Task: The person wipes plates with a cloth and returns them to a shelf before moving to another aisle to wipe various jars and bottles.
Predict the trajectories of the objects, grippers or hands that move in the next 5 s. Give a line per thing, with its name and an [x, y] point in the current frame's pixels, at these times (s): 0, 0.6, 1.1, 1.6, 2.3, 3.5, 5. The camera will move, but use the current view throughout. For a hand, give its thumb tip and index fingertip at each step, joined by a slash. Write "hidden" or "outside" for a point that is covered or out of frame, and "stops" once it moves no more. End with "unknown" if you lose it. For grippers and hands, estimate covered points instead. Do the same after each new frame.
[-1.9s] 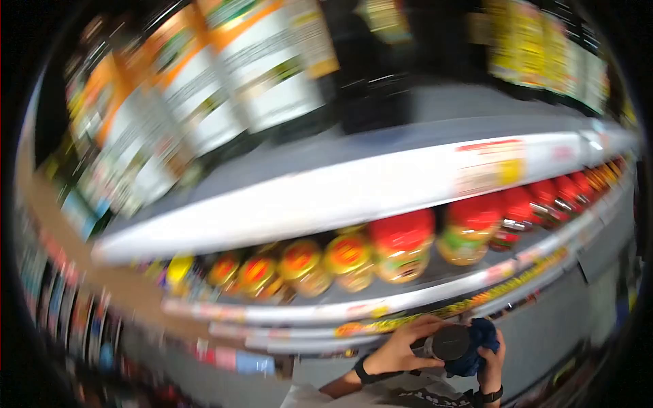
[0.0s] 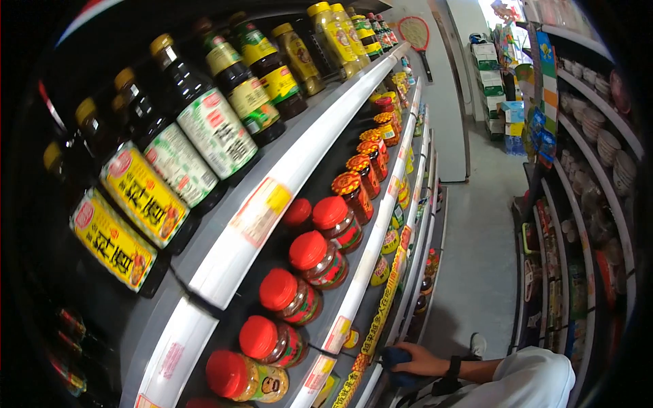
blue cloth: hidden [518, 250] [516, 211] [477, 180] [475, 159] hidden [480, 159]
yellow oyster sauce squeeze bottle: [335, 39] [335, 39] [335, 39] [335, 39] [278, 63] [215, 103] [203, 113]

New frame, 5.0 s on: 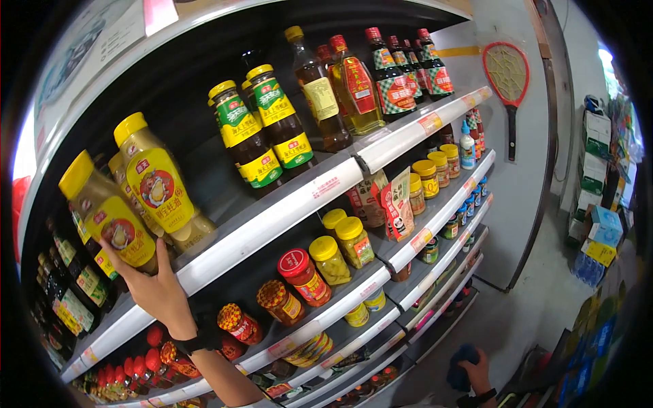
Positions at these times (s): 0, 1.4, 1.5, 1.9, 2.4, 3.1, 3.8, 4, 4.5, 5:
blue cloth: [462, 367] [462, 355] [471, 347] [453, 345] [483, 330] [468, 347] [420, 358] [416, 360] [455, 351] [436, 364]
yellow oyster sauce squeeze bottle: [114, 221] [378, 345] [386, 352] [411, 350] [416, 367] [419, 378] [394, 339] [384, 330] [416, 350] [416, 328]
left hand: [156, 240]/[103, 238] [388, 378]/[374, 347] [396, 379]/[389, 352] [415, 379]/[418, 354] [408, 403]/[422, 362] outside/[412, 383] [391, 364]/[390, 348] [375, 351]/[381, 336] [393, 367]/[401, 346] [416, 363]/[417, 336]
right hand: [460, 363]/[471, 351] [465, 355]/[475, 338] [474, 346]/[484, 328] [445, 355]/[459, 333] [475, 343]/[496, 319] [469, 352]/[465, 328] [405, 380]/[429, 340] [396, 390]/[420, 347] [455, 356]/[461, 321] [413, 388]/[451, 343]

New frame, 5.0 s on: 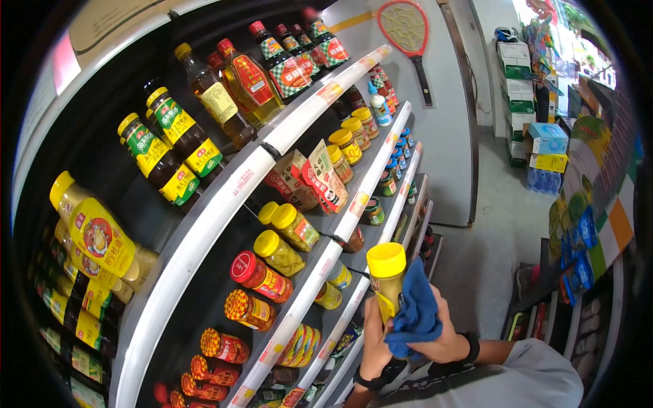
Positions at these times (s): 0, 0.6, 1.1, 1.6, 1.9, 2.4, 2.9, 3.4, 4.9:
blue cloth: [415, 311] [398, 316] [396, 323] [410, 307] [404, 329] [414, 332] [420, 331] [419, 333] [414, 338]
yellow oyster sauce squeeze bottle: [389, 288] [365, 314] [366, 329] [376, 329] [320, 327] [122, 396] [68, 338] [76, 301] [76, 303]
left hand: [396, 318]/[388, 293] [366, 334]/[369, 312] [336, 327]/[355, 319] [367, 334]/[363, 319] [314, 341]/[300, 323] [140, 407]/[104, 384] unknown
right hand: [405, 342]/[422, 286] [398, 347]/[395, 313] [400, 355]/[394, 318] [407, 321]/[409, 282] [402, 335]/[392, 307] [413, 332]/[400, 311] [418, 330]/[406, 313] [417, 331]/[404, 315] [408, 334]/[397, 323]

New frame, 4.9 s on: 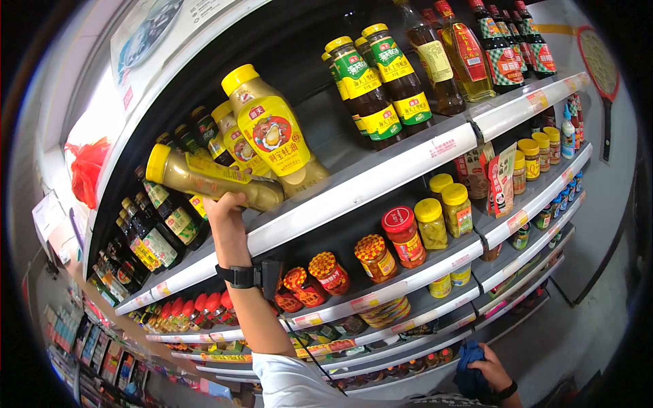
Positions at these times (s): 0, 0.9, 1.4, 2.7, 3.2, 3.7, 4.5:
blue cloth: [470, 370] [470, 373] [472, 375] [484, 367] [475, 370] [476, 380] [545, 338]
yellow oyster sauce squeeze bottle: [212, 180] [204, 175] [217, 167] [229, 178] stops
left hand: [238, 194]/[222, 166] [245, 187]/[213, 166] [247, 165]/[216, 164] [371, 234]/[368, 216] [521, 261]/[523, 259] [556, 290]/[558, 287] [540, 355]/[539, 350]
right hand: [470, 364]/[471, 348] [469, 366]/[470, 349] [469, 369]/[470, 353] [482, 360]/[491, 333] [466, 359]/[471, 342] [467, 369]/[469, 351] [553, 325]/[552, 321]

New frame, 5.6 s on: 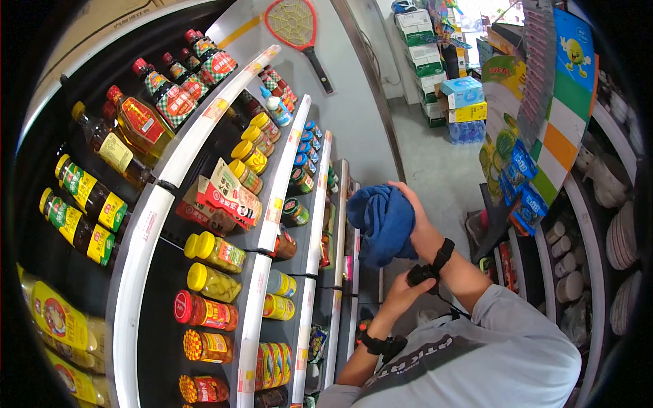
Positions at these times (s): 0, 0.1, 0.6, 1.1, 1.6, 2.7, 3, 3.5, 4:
blue cloth: [382, 222] [379, 230] [379, 228] [380, 239] [399, 231] [409, 254] [444, 234] [455, 199] [427, 181]
left hand: [432, 280]/[432, 278] [431, 281]/[431, 279] [425, 276]/[428, 277] [425, 288]/[425, 289] [428, 313]/[428, 309] [439, 303]/[443, 301] [456, 279]/[455, 285] [475, 237]/[475, 243] [452, 202]/[454, 209]
right hand: [395, 183]/[380, 191] [386, 188]/[377, 195] [375, 209]/[378, 201] [381, 208]/[380, 209] [391, 221]/[395, 218] [423, 218]/[413, 223] [427, 225]/[432, 221] [447, 192]/[450, 188] [432, 160]/[421, 165]

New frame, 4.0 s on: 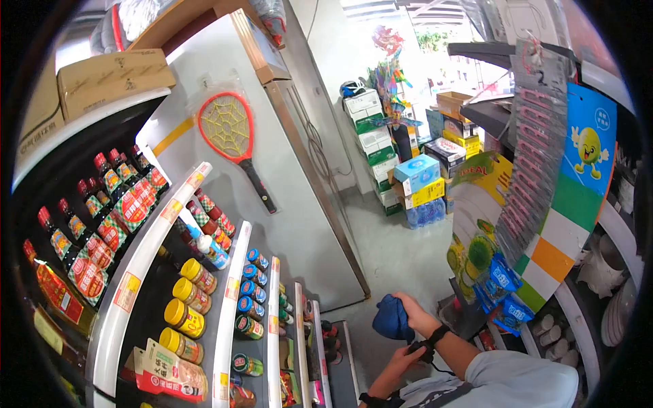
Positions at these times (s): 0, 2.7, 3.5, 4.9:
blue cloth: [392, 318] [408, 304] stops
left hand: [423, 347]/[426, 349] [333, 332]/[336, 331] [141, 337]/[135, 332] [104, 260]/[66, 259]
right hand: [395, 294]/[383, 301] [409, 282]/[410, 290] [403, 284]/[401, 293] [399, 292]/[398, 300]

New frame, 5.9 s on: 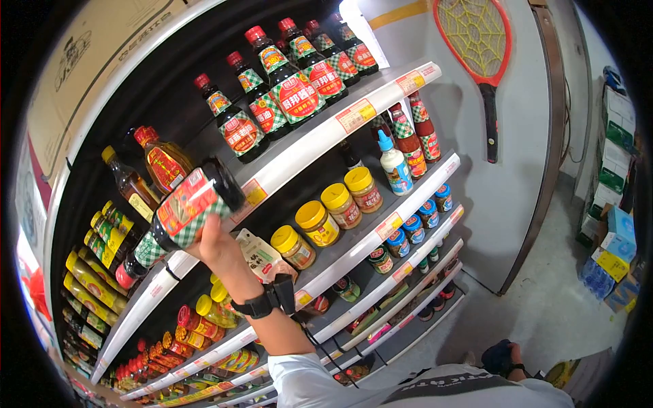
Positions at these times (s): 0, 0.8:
blue cloth: [497, 358] [477, 310]
red-capped soy sauce bottle with checkered label: [188, 214] [422, 319]
left hand: [212, 211]/[177, 199] [418, 315]/[426, 309]
right hand: [511, 344]/[505, 345] [498, 290]/[490, 284]

